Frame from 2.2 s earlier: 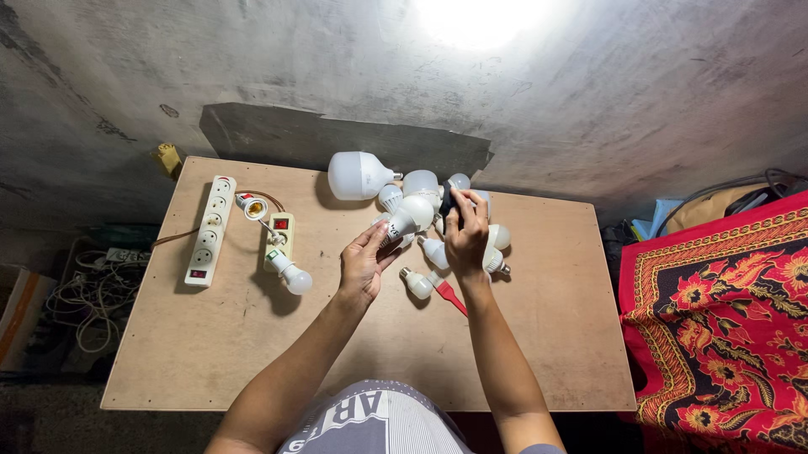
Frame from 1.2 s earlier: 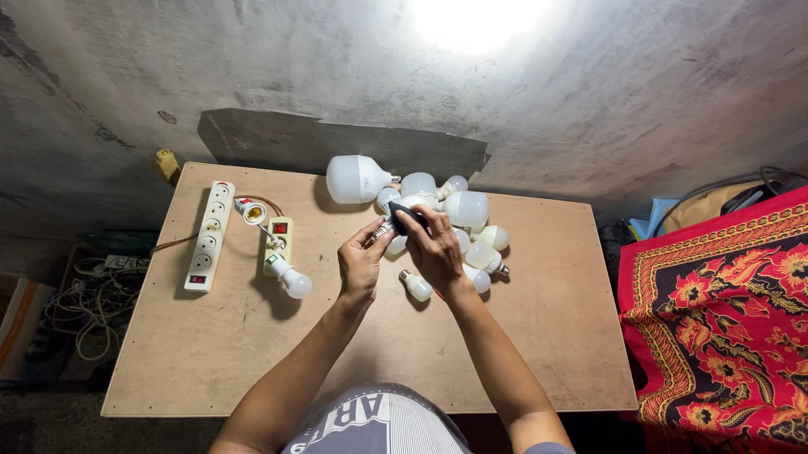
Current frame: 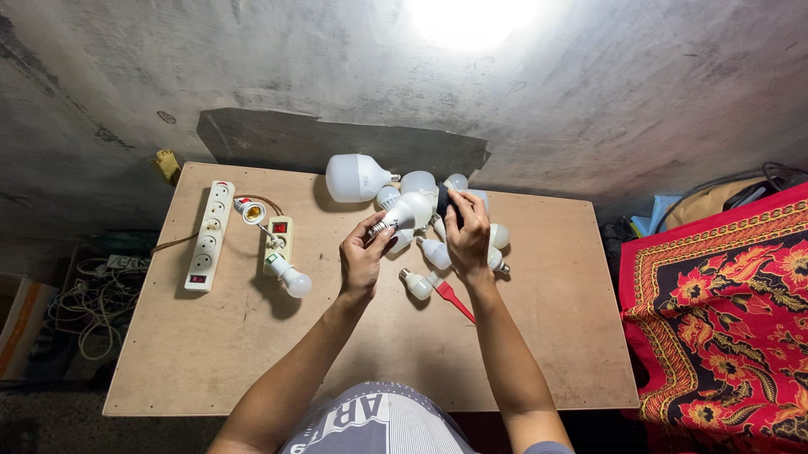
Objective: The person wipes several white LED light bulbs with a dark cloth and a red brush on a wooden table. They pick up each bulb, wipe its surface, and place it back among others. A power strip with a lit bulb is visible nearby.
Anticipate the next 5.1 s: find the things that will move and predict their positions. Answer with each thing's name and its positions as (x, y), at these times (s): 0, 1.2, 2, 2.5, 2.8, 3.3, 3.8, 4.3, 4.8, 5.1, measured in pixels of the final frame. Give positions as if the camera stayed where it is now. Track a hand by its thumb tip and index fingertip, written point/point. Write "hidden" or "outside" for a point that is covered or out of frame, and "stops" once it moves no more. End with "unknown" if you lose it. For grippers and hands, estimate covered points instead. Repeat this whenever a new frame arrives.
dark cloth: (444, 201) (422, 211) (430, 207) (410, 221) (434, 212) (409, 220) (442, 208) (439, 207) (425, 213) (444, 207)
left hand: (390, 228)/(387, 211) (394, 234)/(393, 217) (401, 241)/(404, 223) (396, 233)/(394, 213) (399, 236)/(397, 217) (396, 236)/(395, 216) (394, 238)/(393, 216) (391, 235)/(392, 216) (397, 236)/(394, 216) (390, 234)/(388, 213)
right hand: (451, 207)/(452, 189) (428, 219)/(424, 201) (442, 219)/(436, 196) (410, 238)/(406, 218) (443, 219)/(440, 196) (409, 237)/(405, 216) (448, 216)/(447, 197) (444, 209)/(440, 193) (433, 225)/(428, 202) (451, 218)/(452, 196)

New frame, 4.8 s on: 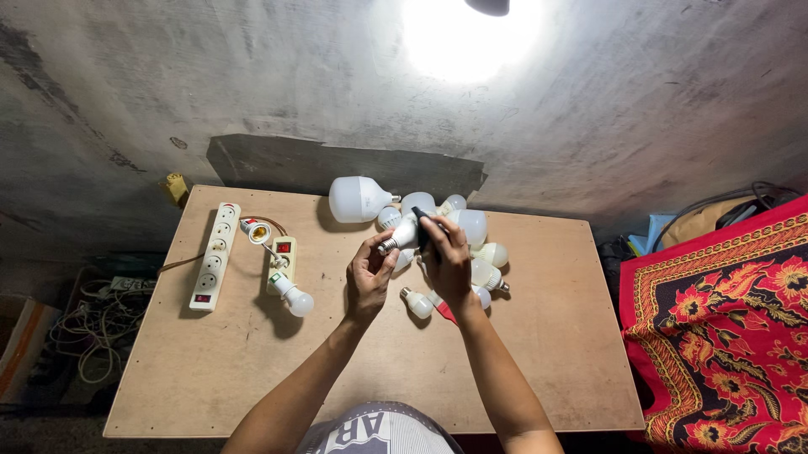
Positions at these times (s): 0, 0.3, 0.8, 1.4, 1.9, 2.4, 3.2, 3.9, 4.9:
dark cloth: (423, 230) (442, 224) (433, 224) (423, 229) (397, 237) (442, 222) (407, 239) (430, 221) (413, 234)
left hand: (396, 252)/(393, 233) (389, 251)/(387, 230) (394, 250)/(393, 231) (390, 252)/(389, 233) (390, 251)/(387, 232) (387, 251)/(385, 232) (390, 253)/(388, 235) (383, 248)/(381, 229) (396, 265)/(401, 250)
right hand: (431, 241)/(426, 219) (448, 234)/(449, 213) (439, 237)/(436, 215) (428, 239)/(425, 219) (405, 252)/(400, 233) (447, 231)/(448, 209) (416, 248)/(409, 229) (438, 235)/(436, 213) (425, 240)/(417, 224)

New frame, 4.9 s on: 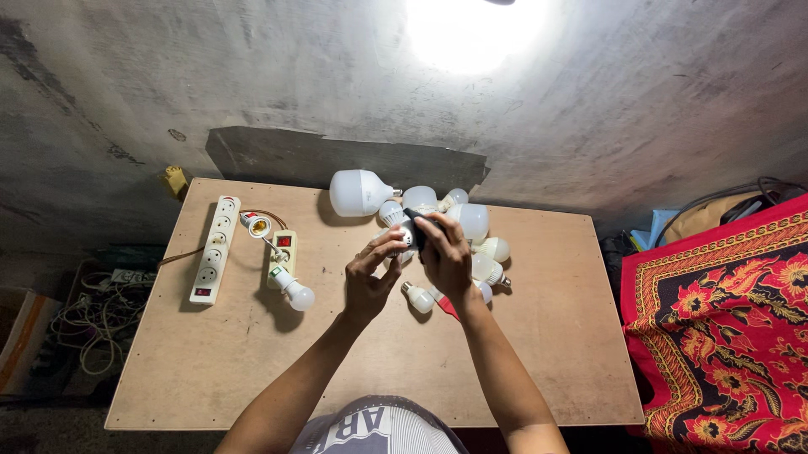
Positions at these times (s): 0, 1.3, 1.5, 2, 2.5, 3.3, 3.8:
dark cloth: (417, 228) (402, 229) (420, 227) (402, 230) (437, 217) (434, 220) (428, 234)
left hand: (399, 259)/(405, 244) (379, 236)/(379, 222) (381, 238)/(383, 225) (368, 229)/(380, 224) (369, 233)/(382, 228) (364, 231)/(374, 219) (364, 234)/(371, 222)
right hand: (429, 235)/(421, 217) (403, 246)/(394, 228) (420, 239)/(414, 221) (406, 244)/(401, 228) (449, 225)/(443, 202) (444, 232)/(438, 212) (434, 229)/(427, 216)

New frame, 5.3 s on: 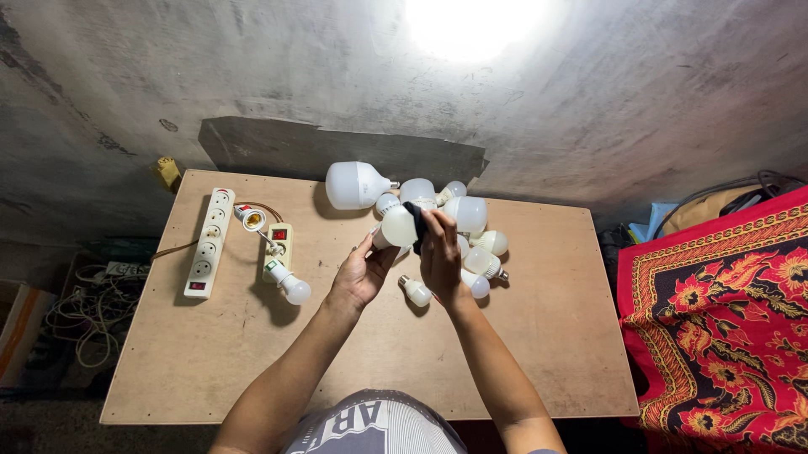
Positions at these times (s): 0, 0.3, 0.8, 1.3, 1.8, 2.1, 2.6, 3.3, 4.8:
dark cloth: (417, 223) (434, 217) (416, 224) (406, 241) (433, 220) (402, 227) (436, 217) (433, 219) (431, 247)
left hand: (368, 233)/(385, 230) (369, 233)/(386, 231) (372, 234)/(388, 235) (370, 229)/(386, 224) (364, 232)/(378, 226) (357, 226)/(365, 219) (357, 225)/(362, 217) (355, 229)/(359, 223) (370, 232)/(388, 229)
right hand: (427, 230)/(425, 209) (441, 217)/(442, 196) (423, 235)/(419, 208) (413, 244)/(409, 222) (440, 218)/(437, 197) (411, 239)/(403, 218) (440, 220)/(440, 198) (436, 224)/(438, 203) (424, 227)/(414, 219)

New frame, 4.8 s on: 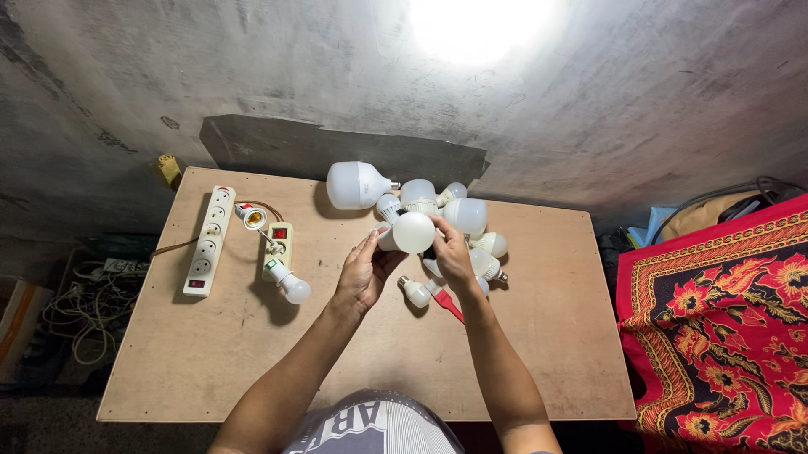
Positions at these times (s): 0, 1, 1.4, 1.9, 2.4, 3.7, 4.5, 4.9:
white LED bulb: (409, 233) (399, 221) (408, 228) (400, 230) (329, 208) (310, 216) (307, 226) (315, 225)
dark cloth: (432, 247) (425, 226) (431, 221) (412, 233) (369, 218) (384, 277) stops
left hand: (371, 232)/(389, 229) (381, 231)/(383, 217) (389, 239)/(388, 223) (371, 231)/(379, 223) (290, 213)/(296, 205) (282, 207)/(294, 176) (281, 224)/(295, 203) (284, 230)/(295, 207)
right hand: (425, 227)/(415, 219) (428, 233)/(433, 212) (438, 222)/(434, 206) (416, 241)/(413, 223) (368, 216)/(375, 200) (306, 238)/(310, 200) (302, 249)/(313, 208) (309, 232)/(329, 203)

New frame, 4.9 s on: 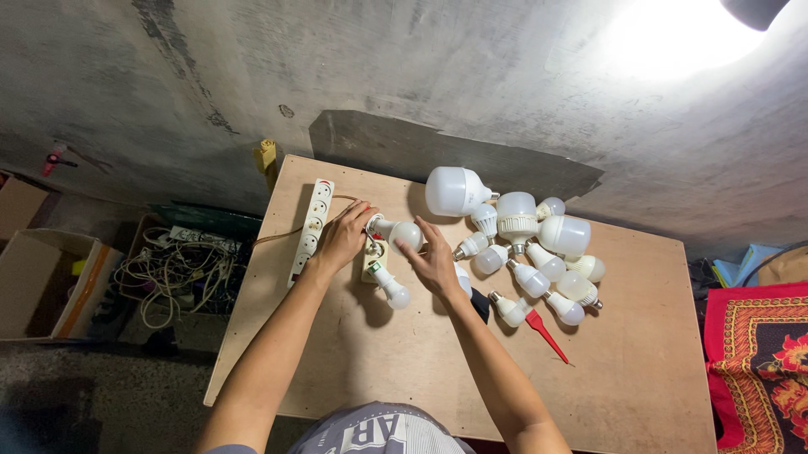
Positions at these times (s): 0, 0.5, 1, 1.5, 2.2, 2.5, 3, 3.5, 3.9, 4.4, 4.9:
right hand: (397, 243)/(416, 214) (393, 239)/(410, 220) (392, 238)/(404, 229) (389, 251)/(405, 227) (395, 235)/(402, 226) (382, 251)/(403, 213) (392, 233)/(395, 227) (383, 261)/(379, 230) (386, 242)/(397, 217) (385, 245)/(395, 228) (386, 269)/(381, 230)

